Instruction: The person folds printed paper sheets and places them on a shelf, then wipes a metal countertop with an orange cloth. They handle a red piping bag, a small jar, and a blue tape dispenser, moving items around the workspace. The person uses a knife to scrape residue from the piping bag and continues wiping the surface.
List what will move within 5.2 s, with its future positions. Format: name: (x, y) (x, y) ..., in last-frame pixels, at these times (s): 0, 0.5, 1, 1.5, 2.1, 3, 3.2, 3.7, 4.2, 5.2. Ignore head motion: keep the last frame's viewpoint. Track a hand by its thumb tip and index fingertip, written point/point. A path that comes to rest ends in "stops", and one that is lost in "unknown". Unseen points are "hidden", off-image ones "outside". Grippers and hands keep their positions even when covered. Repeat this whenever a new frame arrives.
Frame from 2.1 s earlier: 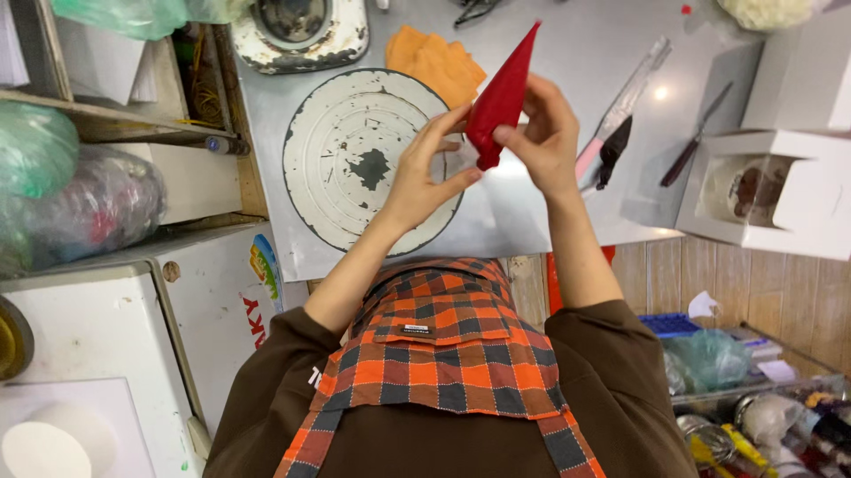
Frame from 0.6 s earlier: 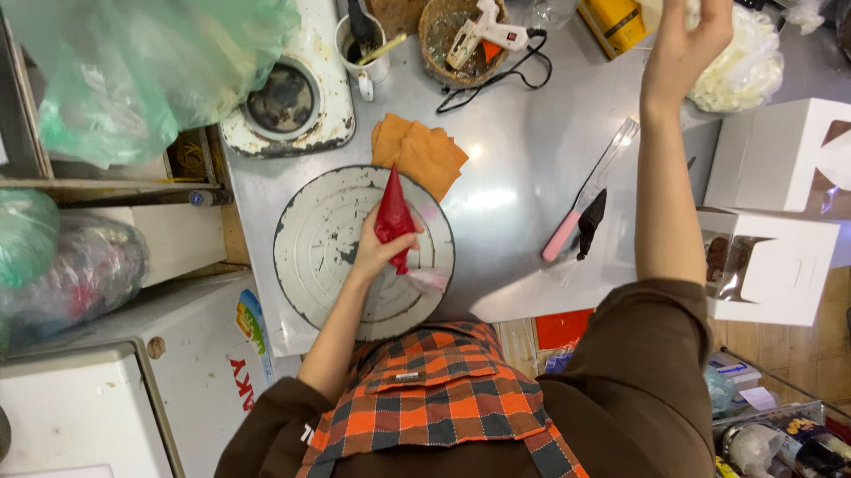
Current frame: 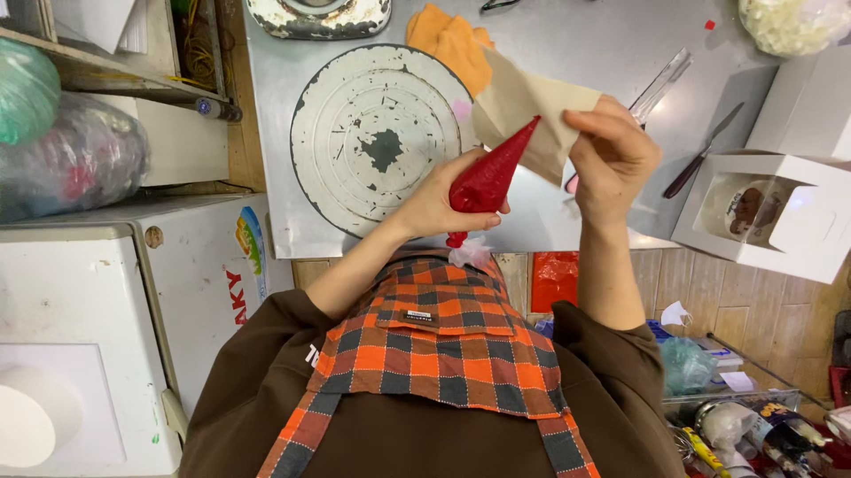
red piping bag: (489, 175) (486, 205) (485, 211) (485, 203) (494, 204) (490, 205) (492, 203) (499, 202) (420, 176) (413, 183)
beige paper napkin: (529, 112) (524, 172) (540, 174) (539, 172) (630, 138) (552, 163) (555, 166) (561, 172) (626, 173) (391, 298)
left hand: (498, 222)/(506, 171) (495, 235)/(494, 187) (494, 236)/(489, 194) (477, 220)/(481, 189) (485, 224)/(487, 194) (494, 231)/(491, 194) (493, 227)/(491, 192) (495, 225)/(495, 192) (424, 203)/(414, 173) (392, 316)/(401, 280)
right hand: (573, 133)/(572, 110) (537, 177)/(532, 163) (551, 177)/(553, 167) (554, 170)/(549, 164) (654, 136)/(641, 139) (550, 163)/(594, 135) (555, 164)/(602, 137) (564, 165)/(592, 157) (645, 173)/(672, 168) (400, 299)/(421, 274)

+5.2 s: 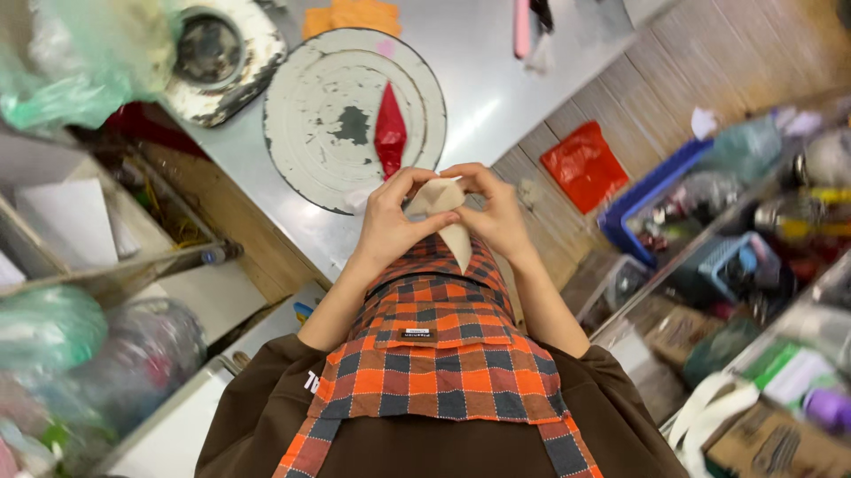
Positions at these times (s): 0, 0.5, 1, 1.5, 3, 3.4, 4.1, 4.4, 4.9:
beige paper napkin: (440, 207) (464, 264) (494, 322) (565, 361) (454, 217) (347, 147) (366, 103) (394, 73) (454, 24)
long metal spatula with pink handle: (521, 20) (521, 20) (521, 20) (521, 20) (521, 20) (521, 20) outside (524, 1) outside
small dark chocolate piping bag: (543, 16) (543, 16) (543, 16) (543, 16) (543, 16) (532, 4) outside stops
left hand: (451, 215)/(435, 183) (437, 253)/(443, 226) (466, 290)/(474, 269) (562, 370)/(565, 353) (453, 212)/(447, 197) (316, 141)/(304, 135) (347, 99)/(333, 90) (385, 72)/(371, 80) (437, 45)/(447, 38)
right hand: (448, 206)/(448, 172) (477, 252)/(471, 243) (525, 319)/(523, 308) (576, 371)/(579, 358) (468, 198)/(471, 194) (514, 52)/(526, 31) (511, 36)/(528, 9) (515, 37)/(515, 40) (465, 56)/(449, 55)

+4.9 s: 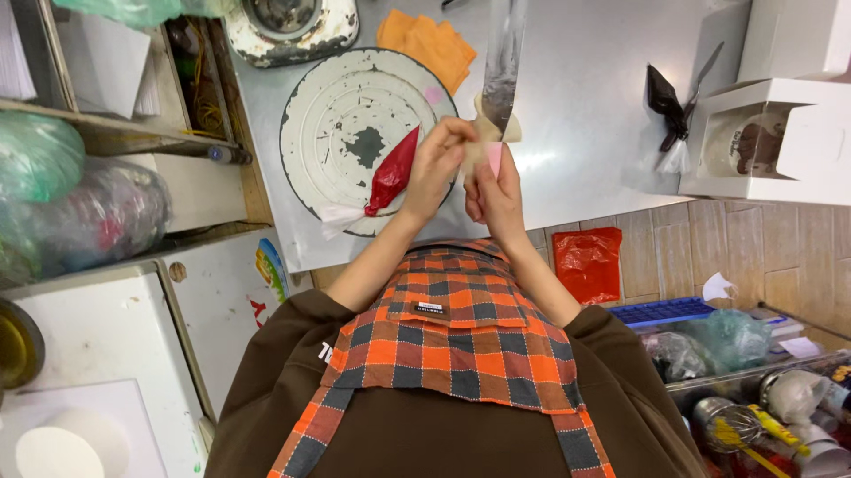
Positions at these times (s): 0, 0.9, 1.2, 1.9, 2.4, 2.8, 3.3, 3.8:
beige paper napkin: (484, 130) (447, 85) (416, 53) (367, 47) (456, 122) (431, 98) (364, 41) (311, 44)
long metal spatula with pink handle: (500, 90) (460, 126) (453, 128) (464, 135) (491, 90) (441, 94) (431, 125) (451, 131)
left hand: (459, 139)/(472, 138) (434, 87)/(388, 72) (405, 55)/(359, 39) (376, 50)/(357, 57) (453, 153)/(462, 100) (435, 113)/(417, 67) (367, 59)/(326, 3) (307, 36)/(297, 21)
right hand: (484, 158)/(473, 147) (459, 196)/(465, 199) (461, 211)/(467, 211) (486, 200)/(475, 212) (479, 158)/(483, 158) (453, 163)/(466, 157) (456, 201)/(470, 189) (472, 208)/(474, 205)

